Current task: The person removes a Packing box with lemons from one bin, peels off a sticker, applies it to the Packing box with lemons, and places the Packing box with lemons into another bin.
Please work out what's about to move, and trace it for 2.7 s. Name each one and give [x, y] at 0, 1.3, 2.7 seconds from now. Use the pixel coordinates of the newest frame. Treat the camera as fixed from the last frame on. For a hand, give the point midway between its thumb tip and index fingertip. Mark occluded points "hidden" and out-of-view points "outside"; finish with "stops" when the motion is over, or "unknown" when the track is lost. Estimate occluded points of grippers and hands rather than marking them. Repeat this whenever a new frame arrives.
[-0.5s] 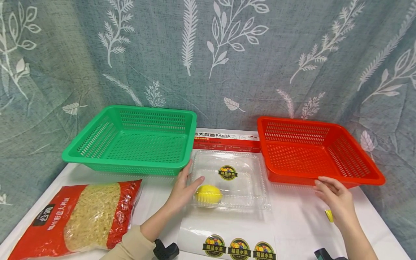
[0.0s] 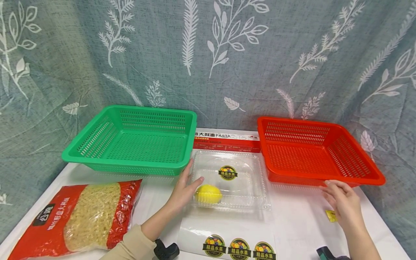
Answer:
clear plastic packing box with a lemon: [229, 182] [230, 183] [231, 191]
right hand: [315, 179] [321, 173] [321, 172]

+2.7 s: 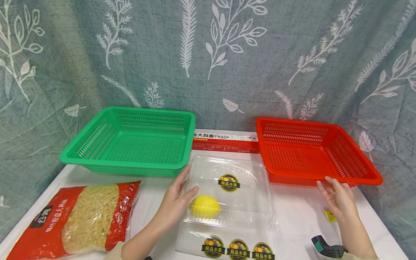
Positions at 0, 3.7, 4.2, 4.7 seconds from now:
clear plastic packing box with a lemon: [230, 192] [308, 150] [305, 153] [303, 153]
left hand: [186, 173] [267, 137] [268, 139] [270, 141]

